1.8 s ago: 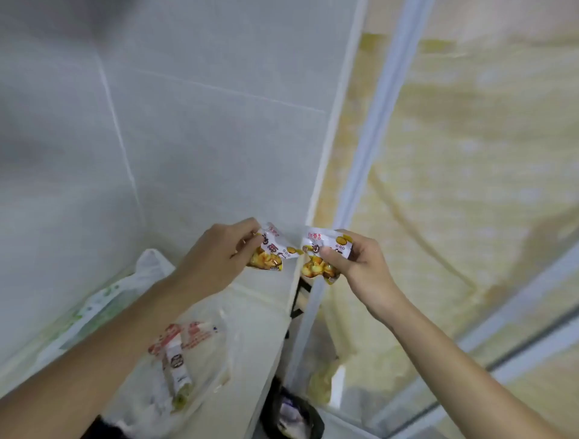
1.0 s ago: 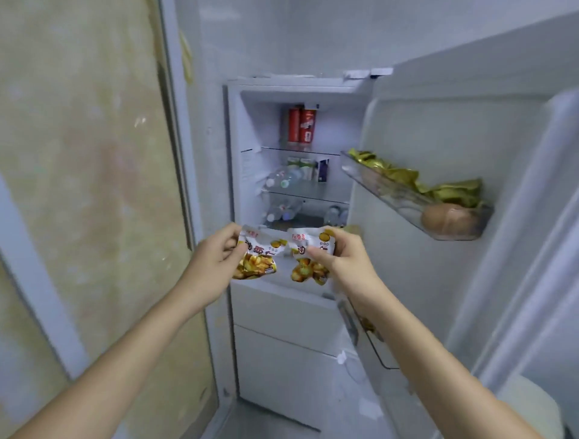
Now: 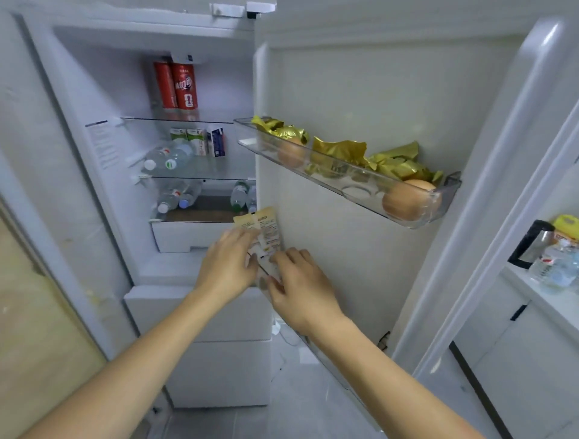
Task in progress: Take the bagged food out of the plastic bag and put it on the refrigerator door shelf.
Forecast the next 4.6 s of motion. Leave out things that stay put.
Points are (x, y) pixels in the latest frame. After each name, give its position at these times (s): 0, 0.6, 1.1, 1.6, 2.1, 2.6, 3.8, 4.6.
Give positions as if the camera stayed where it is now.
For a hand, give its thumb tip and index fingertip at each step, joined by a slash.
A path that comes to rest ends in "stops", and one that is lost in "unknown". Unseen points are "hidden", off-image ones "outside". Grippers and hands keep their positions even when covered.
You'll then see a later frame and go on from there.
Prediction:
small blue and white snack packet: hidden hidden hidden hidden hidden hidden (295, 266) (338, 314)

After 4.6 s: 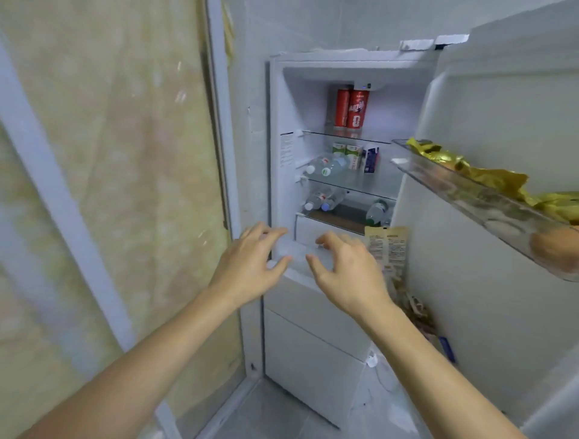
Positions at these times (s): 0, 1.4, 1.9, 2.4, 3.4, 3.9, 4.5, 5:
long white sachet with brown logo: hidden hidden hidden hidden hidden outside (351, 271) (391, 274)
long white sachet with brown logo: hidden hidden hidden hidden hidden outside (395, 276) (414, 296)

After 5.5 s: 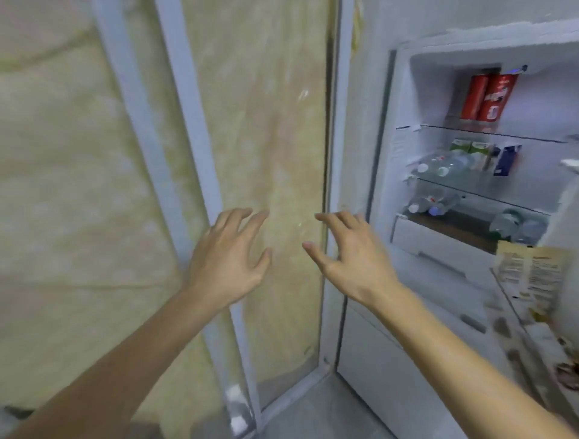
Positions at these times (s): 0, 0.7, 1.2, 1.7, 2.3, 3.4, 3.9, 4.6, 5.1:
left hand: (267, 252)/(262, 215) outside outside outside outside outside outside outside outside
right hand: (305, 240)/(319, 217) outside outside outside outside outside outside outside outside

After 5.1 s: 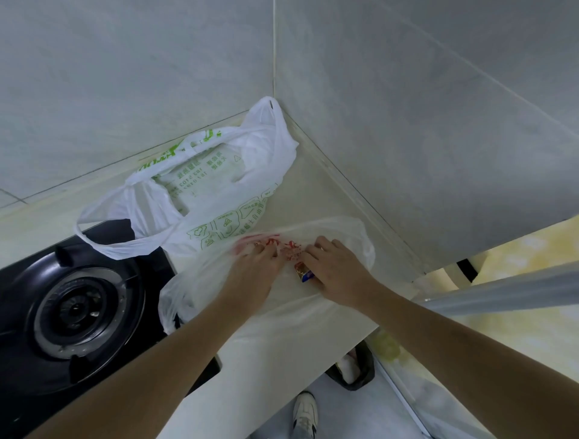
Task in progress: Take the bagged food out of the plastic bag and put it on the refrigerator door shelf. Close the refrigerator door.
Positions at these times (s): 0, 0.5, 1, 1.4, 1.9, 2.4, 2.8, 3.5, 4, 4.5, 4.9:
small white wrapped candy: hidden (255, 270) outside hidden hidden hidden hidden hidden hidden hidden hidden
small blue and brown wrapped snack: (304, 271) (289, 271) hidden hidden hidden hidden hidden hidden hidden hidden hidden
clear plastic bag with red print: (271, 276) (267, 292) (267, 292) hidden hidden hidden hidden hidden hidden hidden hidden
left hand: (262, 282)/(279, 259) (252, 278)/(263, 266) unknown
right hand: (316, 280)/(307, 263) (285, 276)/(285, 248) unknown

